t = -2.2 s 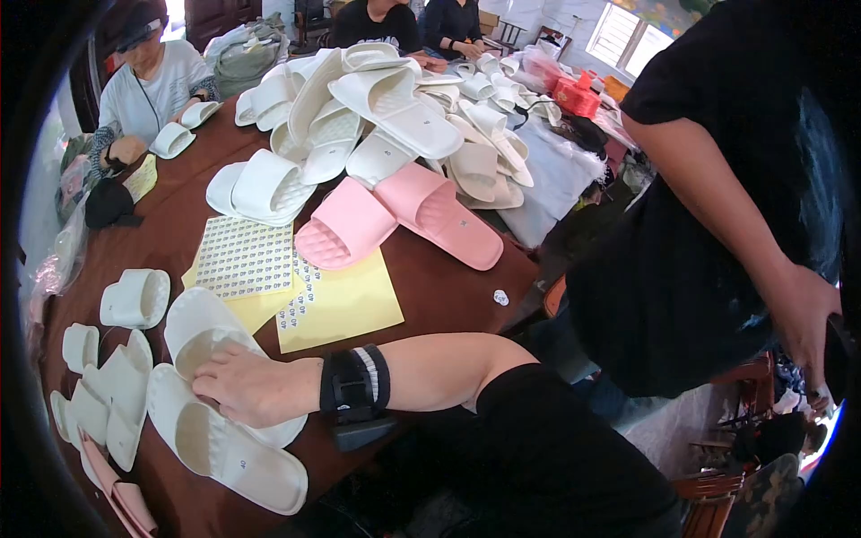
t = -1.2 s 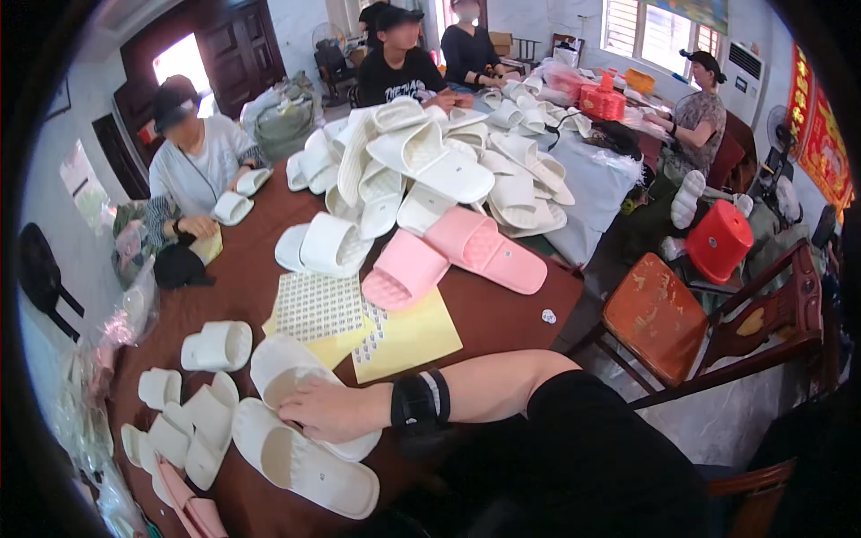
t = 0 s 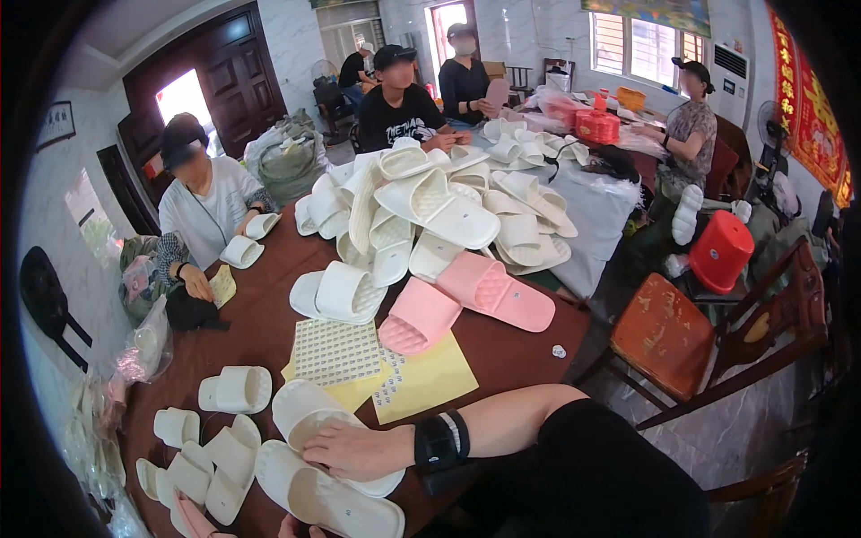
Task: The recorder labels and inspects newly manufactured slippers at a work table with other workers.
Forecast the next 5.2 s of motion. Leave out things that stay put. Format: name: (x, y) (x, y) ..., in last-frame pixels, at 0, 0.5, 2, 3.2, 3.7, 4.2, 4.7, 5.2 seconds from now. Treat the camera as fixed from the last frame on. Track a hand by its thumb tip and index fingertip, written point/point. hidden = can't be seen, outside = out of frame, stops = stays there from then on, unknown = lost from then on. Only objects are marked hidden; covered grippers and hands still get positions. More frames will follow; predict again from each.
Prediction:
pair of white slippers: (320, 460) (323, 460) (328, 457) (324, 457) (320, 458) (305, 447) (293, 438) (294, 361)
left hand: (310, 525)/(288, 515) (309, 526)/(293, 517) (305, 531)/(295, 523) (308, 531)/(304, 526) stops
right hand: (333, 472)/(310, 460) (334, 474)/(312, 461) (330, 474)/(324, 468) (333, 477)/(306, 460) (322, 477)/(309, 457) (304, 463)/(294, 445) (306, 437)/(298, 425) (310, 343)/(299, 329)

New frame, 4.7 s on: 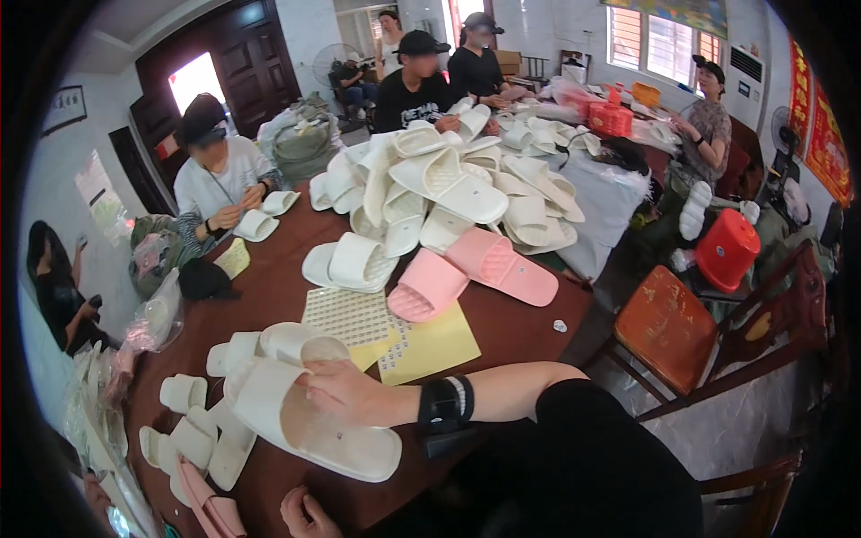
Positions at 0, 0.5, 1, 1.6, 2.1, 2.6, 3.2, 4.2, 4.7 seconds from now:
pair of white slippers: (299, 397) (307, 315) (425, 199) (430, 188) (431, 195) (421, 182) stops
right hand: (311, 398)/(304, 386) (323, 299)/(314, 287) (425, 218)/(422, 200) (430, 199)/(417, 191) (438, 201)/(423, 195) (439, 263)/(422, 236) (450, 225)/(427, 212) (485, 311)/(469, 279) (484, 290)/(467, 268)

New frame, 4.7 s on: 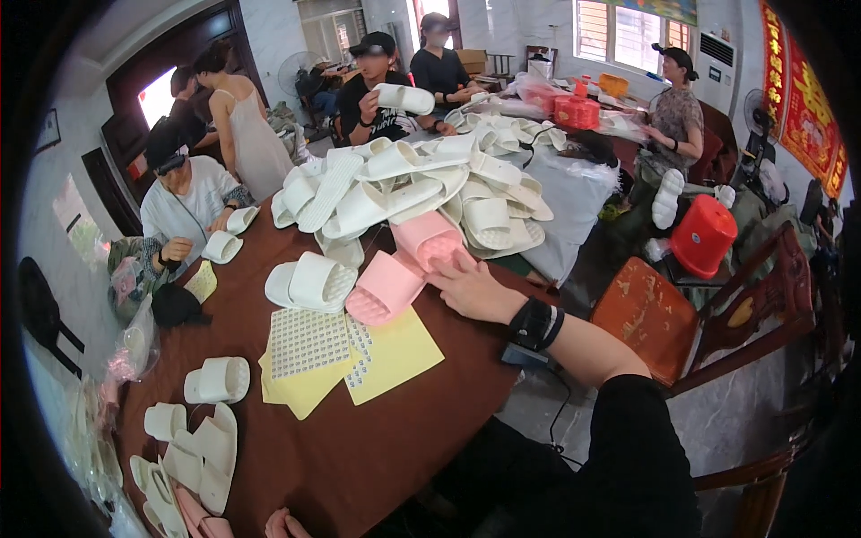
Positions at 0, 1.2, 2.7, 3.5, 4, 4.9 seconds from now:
right hand: (447, 299)/(428, 278) (389, 418)/(345, 446) (501, 461)/(496, 457) (587, 478)/(587, 478) (617, 470)/(620, 464) (546, 478)/(541, 474)

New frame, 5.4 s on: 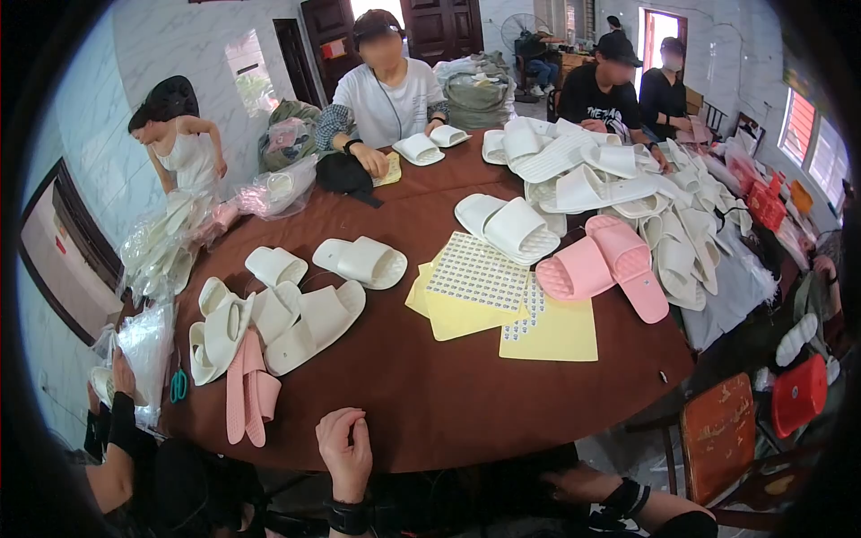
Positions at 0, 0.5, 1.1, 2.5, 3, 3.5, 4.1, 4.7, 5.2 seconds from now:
pink slipper with size sticker: (257, 399) (257, 399) (257, 399) (257, 399) (257, 399) (257, 399) (234, 415) (346, 394) (353, 388)
pink slipper: (248, 360) (248, 360) (248, 360) (248, 360) (248, 360) (248, 360) (256, 346) (388, 330) (398, 325)
left hand: (359, 421)/(360, 416) (359, 422)/(361, 418) (467, 480)/(476, 471) (531, 521)/(538, 518) (500, 495)/(511, 481) (285, 436)/(252, 407) (218, 439)/(206, 421) (312, 418)/(315, 395) (310, 410)/(316, 394)
right hand: (555, 498)/(545, 482) (559, 494)/(554, 483) (565, 515)/(566, 506) (592, 533)/(591, 526) (558, 483)/(558, 459) (551, 493)/(532, 472) (520, 428)/(496, 408) (433, 311)/(418, 318) (450, 302)/(430, 303)

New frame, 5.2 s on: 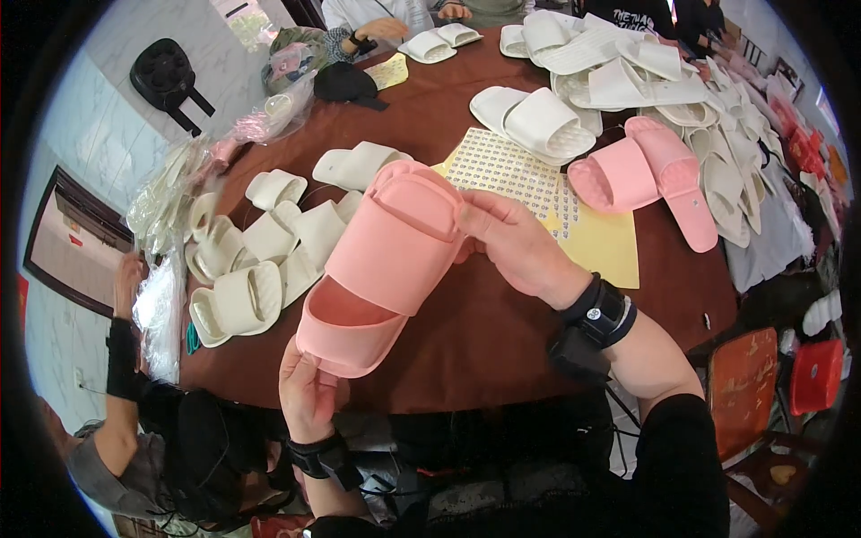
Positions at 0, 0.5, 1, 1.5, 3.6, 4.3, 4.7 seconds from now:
pink slipper with size sticker: (357, 316) (346, 307) (328, 337) (360, 294) (372, 296) stops
pink slipper: (400, 239) (452, 204) (461, 236) (428, 245) (447, 264) stops
left hand: (309, 347)/(315, 327) (260, 348)/(266, 328) (244, 286)/(253, 279) (322, 212)/(320, 205) (467, 378)/(457, 335) unknown
right hand: (459, 209)/(436, 212) (507, 161)/(494, 175) (513, 149)/(500, 165) (455, 227)/(442, 179) (546, 251)/(539, 246) (536, 254)/(530, 254) (535, 253)/(526, 254)

